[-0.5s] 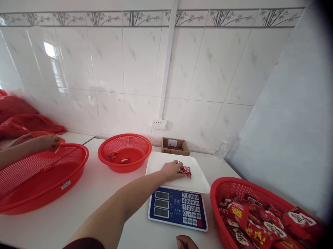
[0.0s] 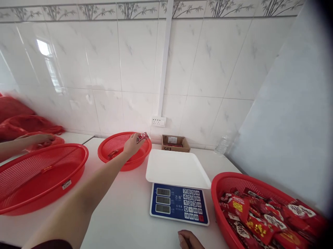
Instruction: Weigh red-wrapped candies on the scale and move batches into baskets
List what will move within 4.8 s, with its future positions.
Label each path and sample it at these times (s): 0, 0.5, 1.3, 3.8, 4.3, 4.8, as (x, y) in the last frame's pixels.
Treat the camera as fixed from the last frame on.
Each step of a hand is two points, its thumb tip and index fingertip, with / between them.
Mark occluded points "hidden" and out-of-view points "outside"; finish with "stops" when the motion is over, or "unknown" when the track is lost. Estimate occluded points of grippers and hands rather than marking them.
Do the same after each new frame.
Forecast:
bunch of red-wrapped candies: (142, 137) (131, 157) stops
left hand: (145, 139)/(141, 137) (143, 159)/(144, 156) (150, 187)/(153, 185) (153, 189)/(155, 189) stops

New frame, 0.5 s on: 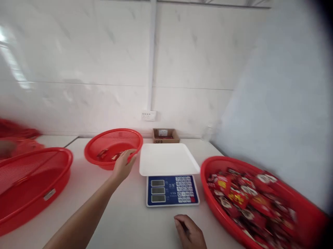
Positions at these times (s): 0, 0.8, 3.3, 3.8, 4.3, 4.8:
red candy packet with white label: hidden hidden hidden hidden (248, 211) (211, 179)
left hand: (136, 155)/(136, 152) (145, 181)/(147, 178) (148, 183)/(149, 182) (147, 182)/(149, 181) (148, 183)/(150, 183) (148, 183)/(151, 184)
right hand: (179, 224)/(174, 224) (249, 218)/(241, 202) (276, 200)/(271, 192) (245, 209)/(243, 201) (246, 223)/(240, 207) unknown

